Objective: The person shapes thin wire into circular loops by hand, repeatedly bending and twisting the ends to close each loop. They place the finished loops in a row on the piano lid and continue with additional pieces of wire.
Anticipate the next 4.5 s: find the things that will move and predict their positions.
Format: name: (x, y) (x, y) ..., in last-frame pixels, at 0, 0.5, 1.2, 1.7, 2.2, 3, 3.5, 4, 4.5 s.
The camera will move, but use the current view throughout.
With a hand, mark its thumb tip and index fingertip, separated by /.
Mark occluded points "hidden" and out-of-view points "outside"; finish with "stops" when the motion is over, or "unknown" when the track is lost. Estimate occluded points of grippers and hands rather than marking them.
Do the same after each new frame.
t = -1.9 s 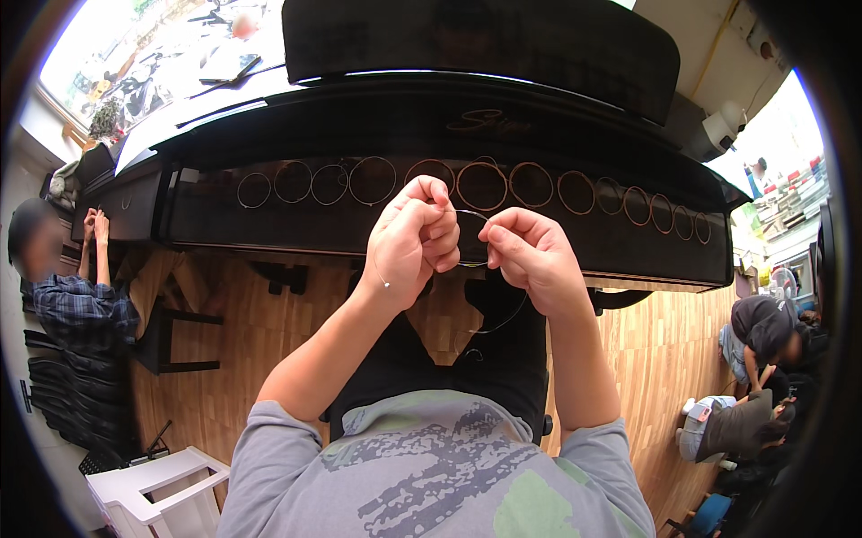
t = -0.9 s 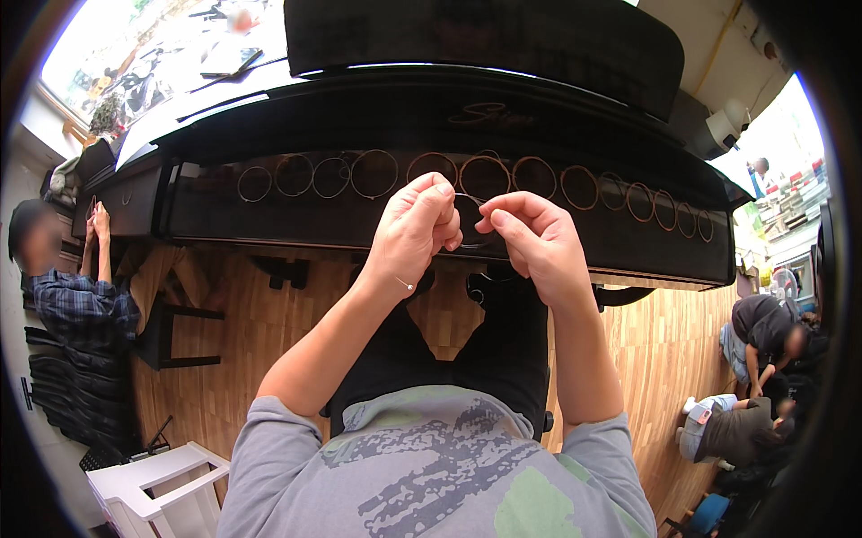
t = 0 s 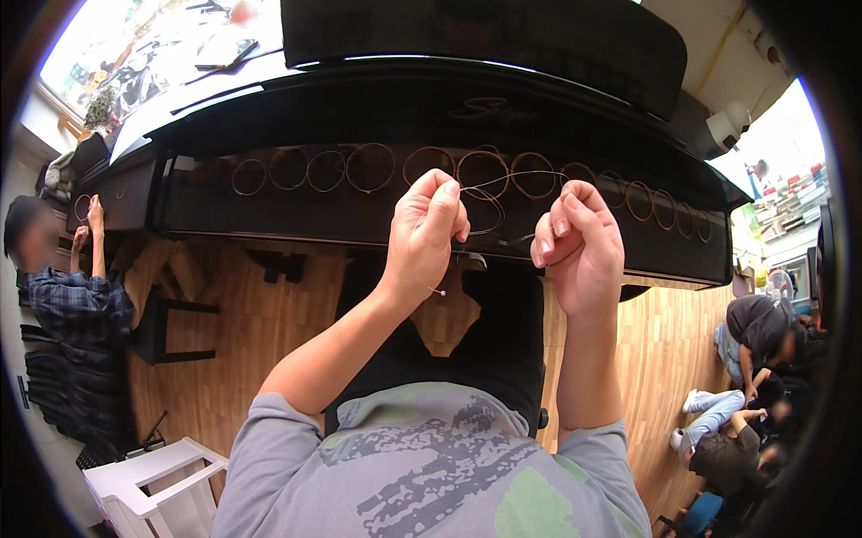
thin silver wire: (488, 208) (497, 206) (483, 211) (487, 199) (493, 207) (457, 185) (462, 192) (486, 217) (499, 224)
left hand: (456, 180)/(452, 207) (460, 180)/(456, 204) (449, 171)/(448, 198) (451, 174)/(450, 200) (456, 179)/(456, 205) (415, 161)/(416, 188) (418, 164)/(416, 189) (461, 183)/(460, 210) (459, 222)/(453, 202)
right hand: (576, 194)/(565, 194) (576, 197)/(574, 195) (489, 264)/(481, 254) (528, 229)/(529, 217) (501, 236)/(502, 214) (517, 256)/(507, 247) (534, 252)/(526, 251) (505, 212)/(498, 208) (523, 200)/(511, 203)

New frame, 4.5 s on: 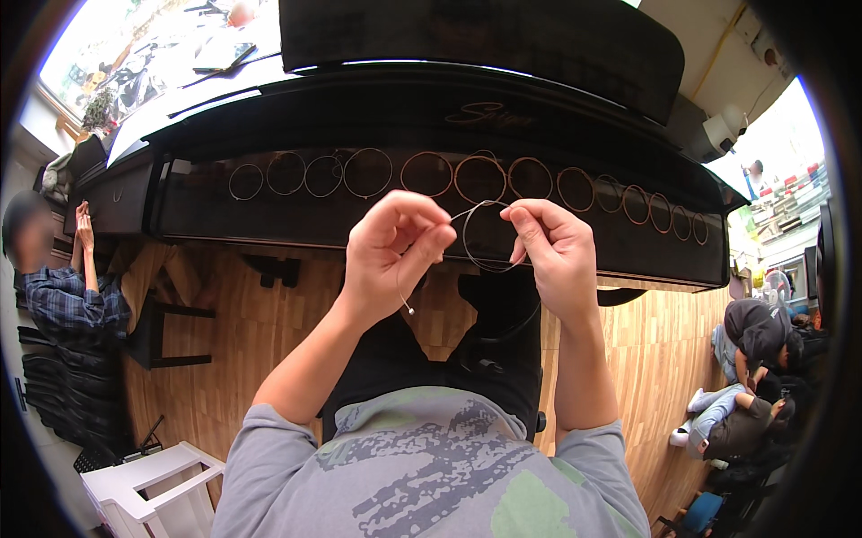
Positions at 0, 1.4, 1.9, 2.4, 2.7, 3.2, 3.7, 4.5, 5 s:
thin silver wire: (492, 235) (471, 216) (482, 215) (480, 207) (485, 207) (474, 209) (468, 217) (473, 200) (475, 209)
left hand: (450, 235)/(444, 215) (454, 211)/(449, 201) (455, 228)/(460, 208) (443, 221)/(451, 209) (452, 222)/(462, 211) (440, 221)/(455, 215) (448, 228)/(443, 233) (450, 211)/(463, 193) (454, 219)/(463, 197)
right hand: (517, 211)/(504, 213) (497, 219)/(502, 206) (512, 202)/(502, 198) (500, 211)/(491, 192) (500, 210)/(494, 189) (509, 209)/(490, 185) (502, 216)/(487, 217) (508, 205)/(494, 208) (523, 204)/(510, 211)

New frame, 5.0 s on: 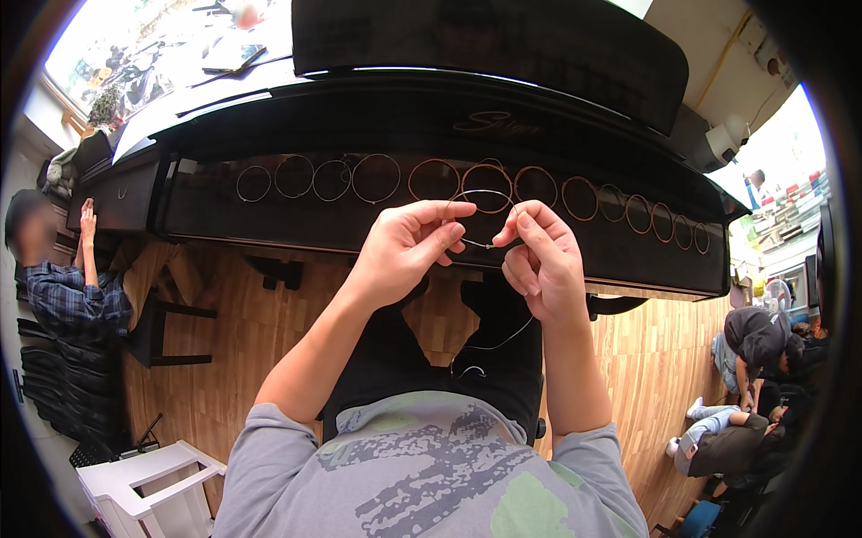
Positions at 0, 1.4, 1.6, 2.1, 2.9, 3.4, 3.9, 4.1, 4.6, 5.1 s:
thin silver wire: (481, 219) (489, 211) (489, 213) (489, 213) (489, 213) (483, 214) (480, 219) (484, 206) (459, 208) (488, 204)
left hand: (459, 228)/(469, 207) (454, 223)/(458, 213) (460, 231)/(465, 225) (484, 235)/(474, 212) (464, 238)/(471, 222) (446, 217)/(452, 218) (437, 219)/(447, 221) (442, 200)/(450, 212) (424, 185)/(423, 200) (456, 216)/(457, 225)
right hand: (528, 215)/(515, 222) (525, 208)/(512, 212) (520, 209)/(507, 212) (525, 209)/(515, 210) (531, 214)/(519, 218) (506, 246)/(494, 237) (517, 234)/(504, 242) (510, 223)/(500, 226) (514, 278)/(504, 274) (578, 225)/(573, 222)

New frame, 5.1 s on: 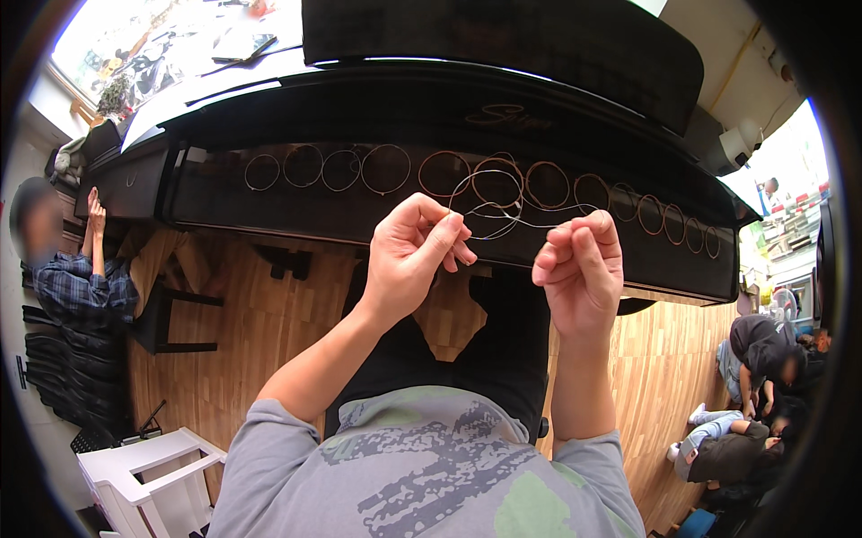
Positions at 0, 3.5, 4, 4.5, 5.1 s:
thin silver wire: (488, 207) (455, 263) (466, 277) (468, 277) (456, 251)
left hand: (454, 218)/(454, 228) (459, 258)/(451, 264) (470, 268)/(460, 271) (473, 271)/(472, 271) (478, 228)/(480, 231)
right hand: (584, 233)/(578, 230) (562, 487)/(589, 470) unknown

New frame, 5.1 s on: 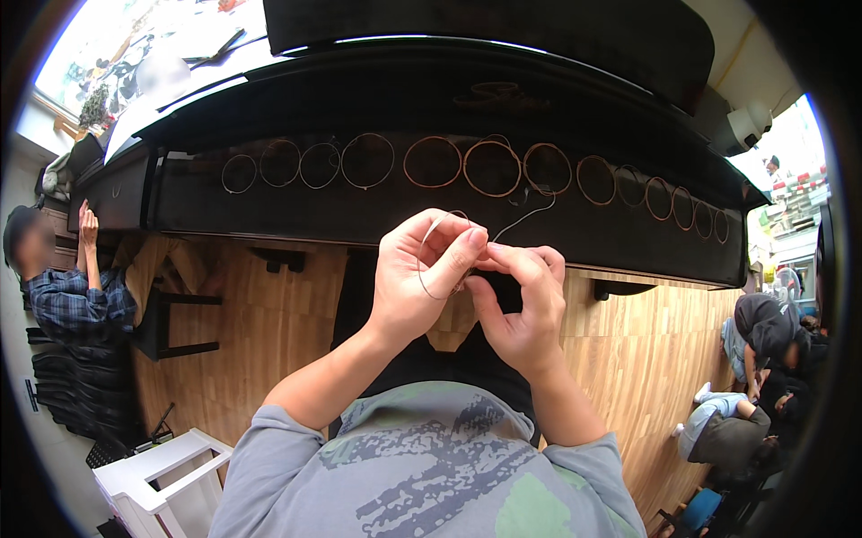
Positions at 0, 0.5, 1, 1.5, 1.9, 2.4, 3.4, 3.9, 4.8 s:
thin silver wire: (451, 253) (430, 257) (428, 265) (452, 252) (460, 262) (468, 251) (471, 267) (478, 271) (476, 262)
left hand: (475, 228)/(477, 230) (457, 234)/(466, 241) (461, 240)/(459, 232) (416, 231)/(432, 204) (485, 314)/(475, 216) (474, 285)/(474, 272) (445, 239)/(466, 238) (457, 245)/(473, 241) (460, 242)/(464, 240)
right hand: (467, 289)/(490, 250) (491, 259)/(476, 255) (485, 265)/(496, 273) (487, 266)/(524, 263) (491, 287)/(529, 272) (498, 275)/(533, 262) (521, 252)/(506, 256) (531, 231)/(509, 237) (507, 237)/(478, 235)

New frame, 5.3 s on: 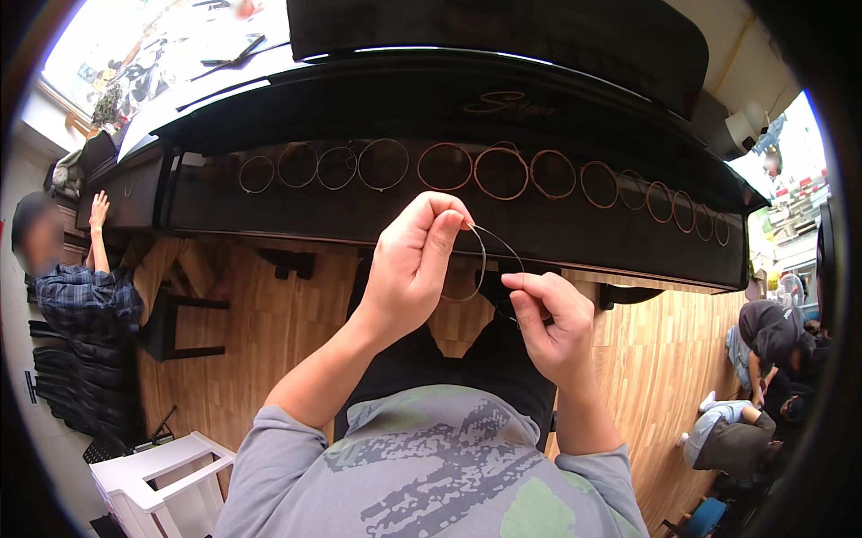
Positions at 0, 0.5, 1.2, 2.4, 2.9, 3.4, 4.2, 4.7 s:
thin silver wire: (465, 262) (481, 252) (489, 259) (482, 233) (479, 235) (485, 236) (460, 217) (500, 242)
left hand: (455, 212)/(466, 225) (463, 211)/(472, 218) (469, 219)/(472, 215) (455, 208)/(457, 201) (456, 204)/(460, 198) (459, 207)/(461, 200) (430, 179)/(443, 185) (469, 221)/(471, 222)
right hand: (514, 290)/(516, 277) (544, 222)/(524, 229) (501, 251)/(476, 258) (500, 278)/(507, 273) (502, 289)/(506, 284) (490, 275)/(494, 270) (562, 268)/(561, 262) (602, 306)/(618, 250)

